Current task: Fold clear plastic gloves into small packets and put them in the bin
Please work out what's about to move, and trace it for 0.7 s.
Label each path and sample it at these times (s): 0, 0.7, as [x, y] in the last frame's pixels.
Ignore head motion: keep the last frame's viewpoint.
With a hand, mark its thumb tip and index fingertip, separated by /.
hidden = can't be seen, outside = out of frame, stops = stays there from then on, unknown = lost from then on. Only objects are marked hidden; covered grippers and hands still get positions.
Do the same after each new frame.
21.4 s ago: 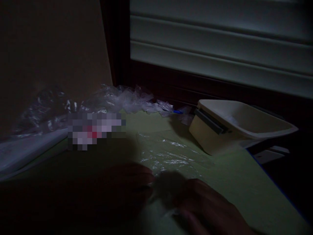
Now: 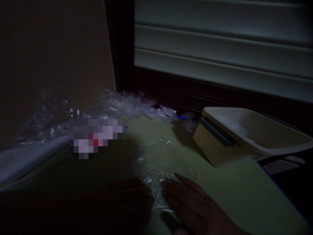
left hand: [147, 230]/[148, 219] [144, 226]/[158, 202]

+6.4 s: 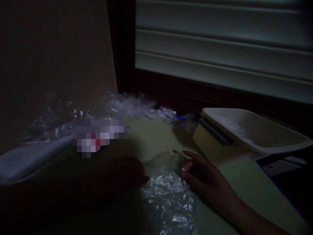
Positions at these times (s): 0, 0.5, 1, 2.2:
right hand: [181, 171]/[179, 155] [184, 167]/[187, 172] [185, 165]/[187, 170] [193, 166]/[185, 160]

